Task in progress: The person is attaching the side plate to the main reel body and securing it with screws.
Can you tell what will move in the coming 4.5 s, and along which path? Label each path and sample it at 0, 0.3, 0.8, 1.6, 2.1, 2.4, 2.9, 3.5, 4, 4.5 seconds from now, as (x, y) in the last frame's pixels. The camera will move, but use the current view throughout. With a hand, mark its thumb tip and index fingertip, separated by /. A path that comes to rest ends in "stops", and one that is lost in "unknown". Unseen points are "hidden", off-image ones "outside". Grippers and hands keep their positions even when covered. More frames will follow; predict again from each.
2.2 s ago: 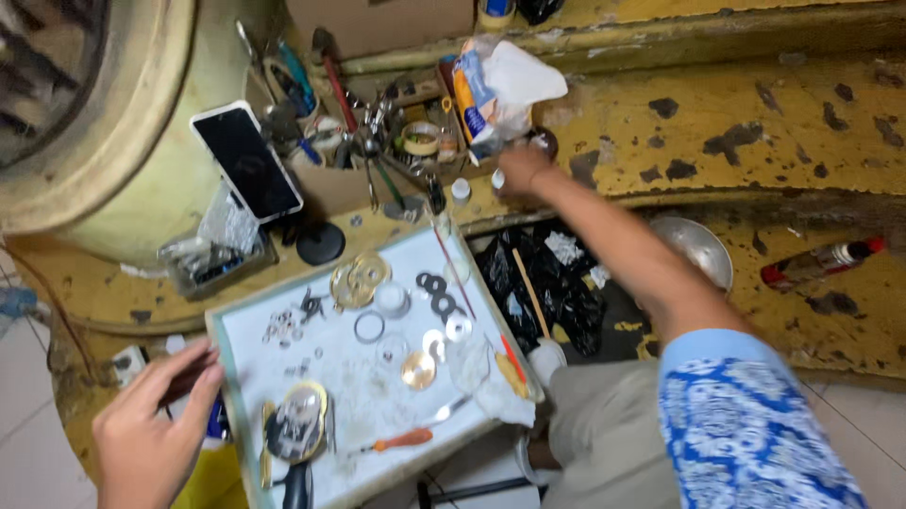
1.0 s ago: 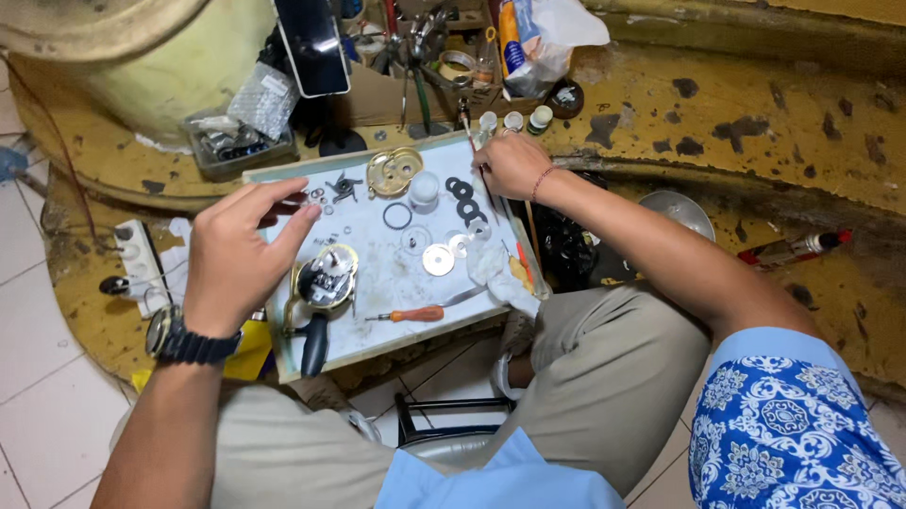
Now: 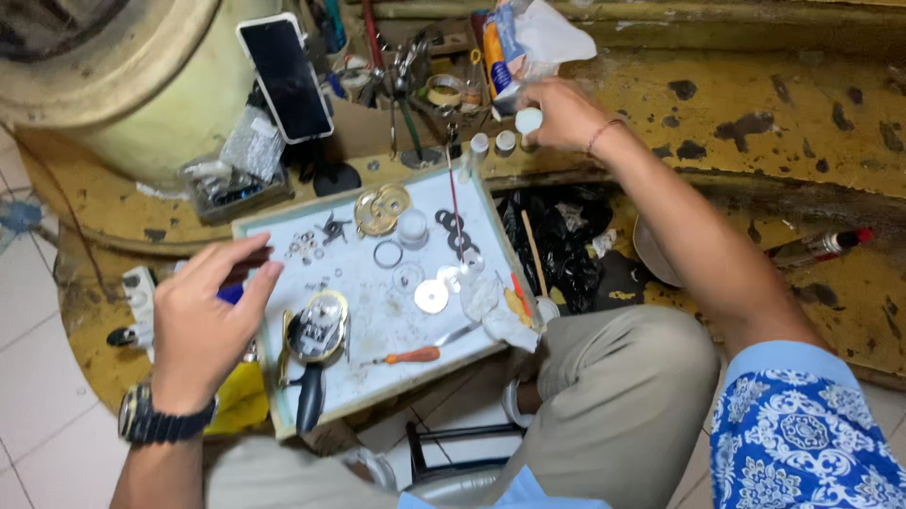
crumpled white tissue: (494, 308) (494, 308) (494, 308) (494, 308) (494, 308) (494, 308) (494, 308) (498, 308) (486, 235) (498, 317)
small white grease jar: (412, 230) (412, 230) (412, 230) (412, 230) (414, 227) (419, 207) hidden hidden hidden (421, 197)
translucent round jar lid: (412, 222) (412, 222) (412, 222) (418, 205) (469, 215) (474, 221) stops
left hand: (278, 264)/(269, 239) (294, 255)/(290, 233) (286, 242)/(281, 222) (357, 242)/(355, 222) (404, 240)/(416, 214) (410, 217)/(417, 199) (418, 190)/(414, 180) (426, 172)/(441, 156) (482, 225)/(481, 226) (255, 248)/(290, 213)
right hand: (523, 145)/(515, 120) (528, 143)/(524, 138) (501, 151)/(502, 110) (419, 232)/(407, 200) (483, 236)/(471, 210) (492, 212)/(481, 187) (501, 214)/(501, 200) (495, 300)/(492, 305) (489, 238)/(474, 208) (514, 312)/(505, 319)

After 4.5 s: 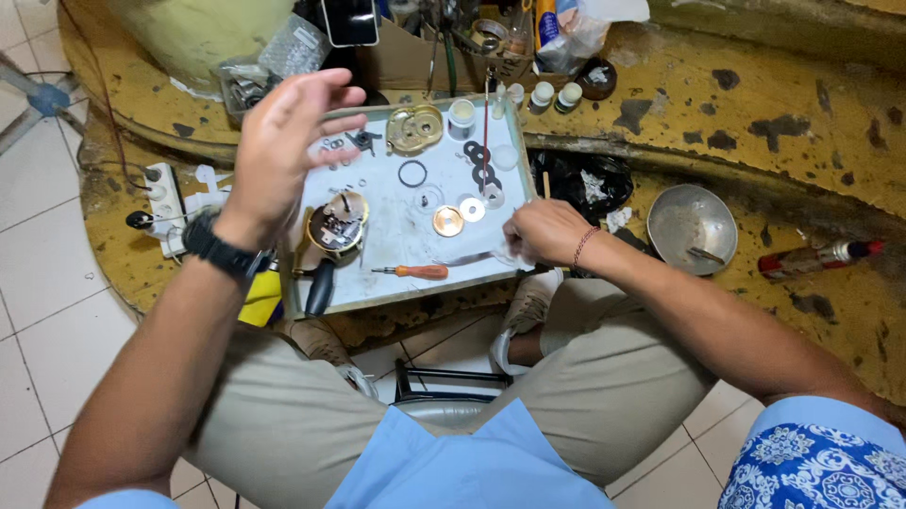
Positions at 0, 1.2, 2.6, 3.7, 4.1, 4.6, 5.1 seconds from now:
red-handled paintbrush: (486, 124) (486, 124) (486, 124) (541, 109) (452, 104) (463, 109) (443, 80)
crumpled white tissue: (512, 252) (458, 241) (513, 251) (523, 233) (422, 138) (393, 137) (390, 120)
left hand: (319, 83)/(348, 75) (398, 278)/(445, 194) (351, 251)/(322, 205) (508, 220)/(508, 219) (392, 117)/(392, 116) (356, 103)/(353, 81) (376, 130)/(371, 129)
right hand: (529, 249)/(519, 253) (472, 237)/(455, 239) (497, 225)/(499, 228) (530, 102)/(535, 95) (469, 137)/(457, 118) (432, 122)/(442, 135) (442, 110)/(442, 116)

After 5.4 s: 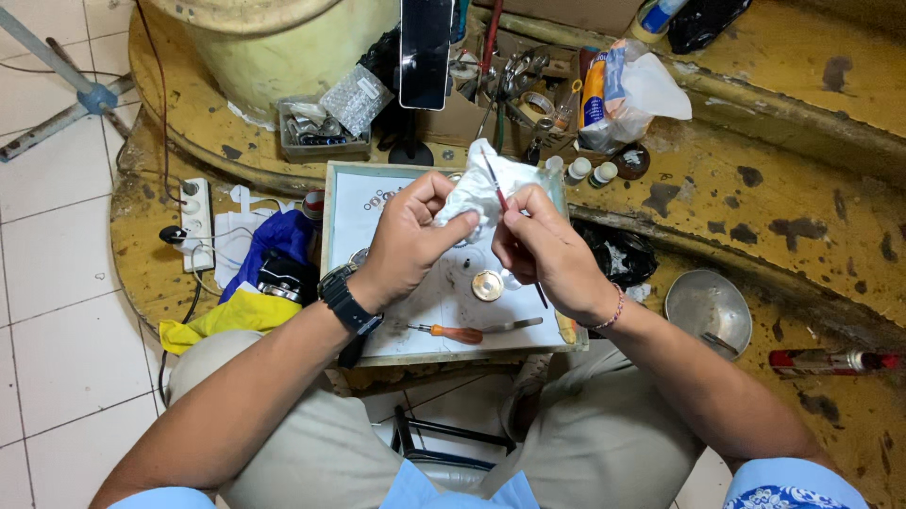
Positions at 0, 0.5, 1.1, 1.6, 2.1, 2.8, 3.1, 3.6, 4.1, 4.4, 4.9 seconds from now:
red-handled paintbrush: (504, 205) (500, 213) (494, 223) (520, 199) (494, 222) (544, 205) (534, 196) (540, 203) (552, 218) stops
crumpled white tissue: (488, 187) (483, 195) (459, 212) (441, 182) (450, 206) (468, 228) (470, 233) (489, 217) (546, 319) (558, 333) (562, 349)
left hand: (478, 214)/(466, 204) (479, 199)/(473, 187) (446, 194)/(443, 215) (440, 183)/(437, 184) (446, 191)/(442, 190) (445, 215)/(454, 208) (451, 218)/(462, 217) (467, 212)/(472, 207) (466, 236)/(475, 228) (385, 180)/(390, 186) (409, 212)/(413, 215)
right hand: (509, 215)/(501, 216) (493, 225)/(484, 238) (513, 229)/(513, 230) (529, 202)/(532, 198) (506, 228)/(506, 222) (534, 198)/(539, 190) (525, 194)/(534, 188) (498, 190)/(490, 170) (548, 311)/(547, 306) (537, 318)/(545, 315) (488, 305)/(498, 287)

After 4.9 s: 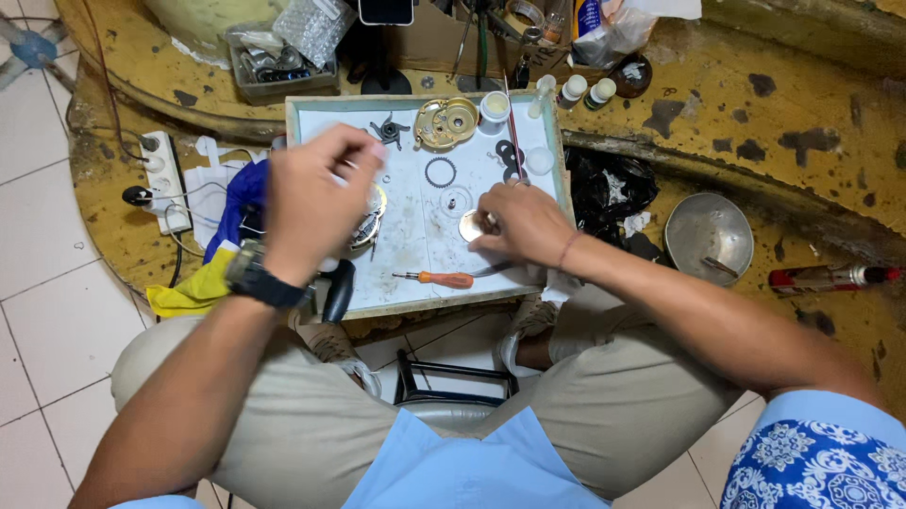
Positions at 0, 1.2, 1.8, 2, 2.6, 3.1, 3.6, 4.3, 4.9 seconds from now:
crumpled white tissue: (558, 287) (554, 277) (450, 187) (445, 176) (474, 141) (444, 146) (538, 142) (467, 145) (457, 154)
round brass gear: (474, 225) (435, 178) (439, 163) (438, 151) (429, 166) (428, 154) (446, 192) (443, 174) (443, 158)
left hand: (375, 148)/(380, 151) (404, 143)/(460, 147) (418, 150)/(454, 133) (422, 148)/(445, 122) (404, 126)/(458, 134) (422, 163)/(433, 111) (455, 239)/(461, 148) (458, 220)/(449, 130) (457, 200)/(444, 122)
right hand: (478, 247)/(488, 227) (550, 270)/(550, 266) (458, 183)/(441, 171) (441, 178)/(430, 168) (505, 157)/(474, 157) (452, 168)/(429, 175) (533, 151)/(533, 128) (484, 174)/(462, 183) (468, 181)/(444, 184)

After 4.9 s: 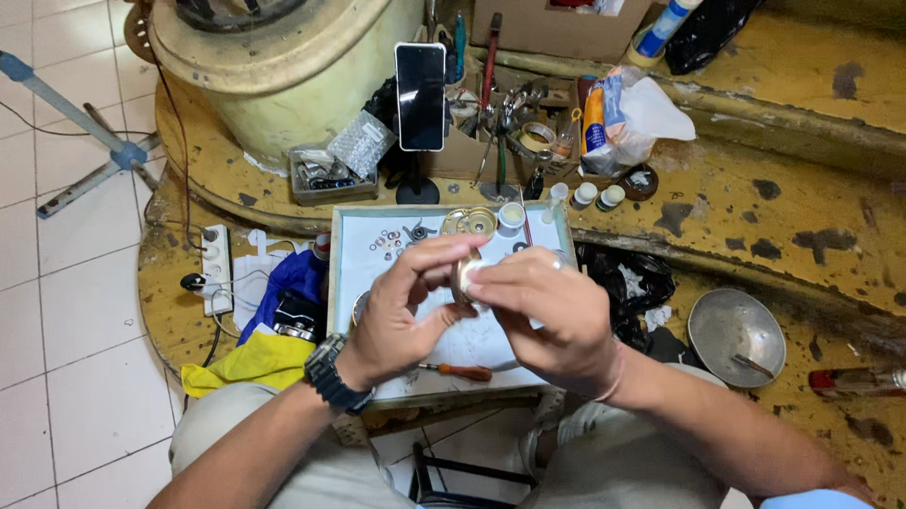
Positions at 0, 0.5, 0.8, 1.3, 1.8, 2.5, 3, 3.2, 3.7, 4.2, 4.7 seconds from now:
red-handled paintbrush: (528, 226) (528, 226) (528, 226) (528, 226) (528, 226) (528, 226) (528, 226) (528, 226) (528, 226) (528, 226) (521, 260)
crumpled white tissue: (477, 276) (472, 293) (532, 263) (490, 268) (507, 263) (435, 299) (532, 363) (557, 379) (557, 354) stops
round brass gear: (466, 280) (471, 280) (462, 292) (464, 291) (452, 267) (450, 274) (435, 258) (474, 306) (502, 297) (495, 333) (496, 332)
left hand: (477, 311)/(467, 247) (461, 302)/(473, 241) (431, 265)/(499, 261) (431, 261)/(500, 277) (473, 294)/(462, 227) (461, 306)/(450, 222) (440, 254)/(450, 242) (464, 289)/(481, 294) (469, 265)/(460, 278) (407, 226)/(416, 236) (358, 203)/(371, 215)
right hand: (487, 296)/(466, 300) (490, 288)/(470, 315) (543, 259)/(529, 258) (510, 271)/(490, 277) (512, 258)/(498, 246) (461, 303)/(443, 313) (562, 332)/(538, 322) (555, 380)/(554, 376) (512, 295)/(511, 285) (496, 330)/(498, 320) (546, 234)/(523, 229)

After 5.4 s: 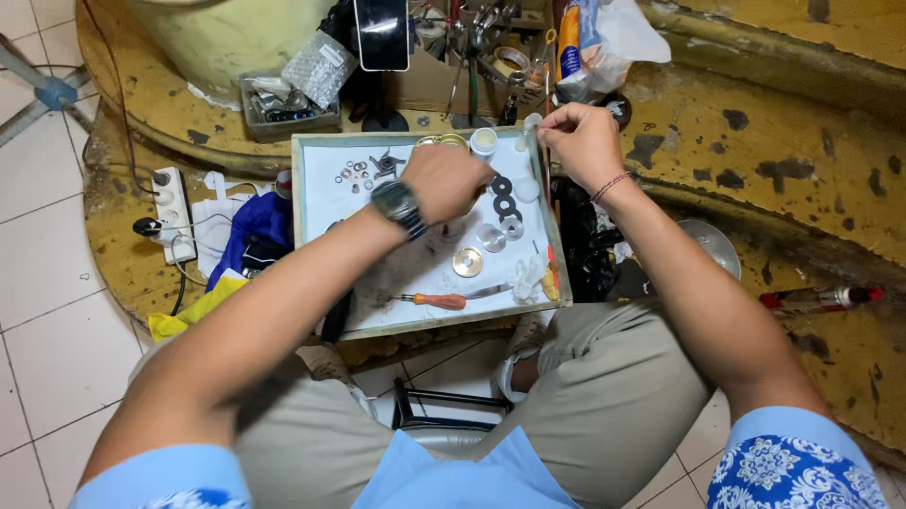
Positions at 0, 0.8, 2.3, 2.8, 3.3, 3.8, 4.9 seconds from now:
red-handled paintbrush: (548, 127) (627, 141) (525, 112) (507, 107) (502, 112) (508, 117) (512, 91)
black drag washer: hidden hidden (277, 99) (184, 123) (320, 174) (458, 226) (423, 187)
left hand: (479, 183)/(477, 187) (496, 157)/(495, 166) (290, 101)/(278, 93) (203, 127)/(180, 125) (304, 109)/(307, 143) (450, 203)/(479, 211) (409, 182)/(413, 163)
right hand: (541, 136)/(540, 127) (574, 117)/(578, 112) (512, 116)/(509, 122) (511, 118)/(511, 130) (515, 117)/(510, 113) (502, 128)/(501, 120) (505, 117)/(505, 118)

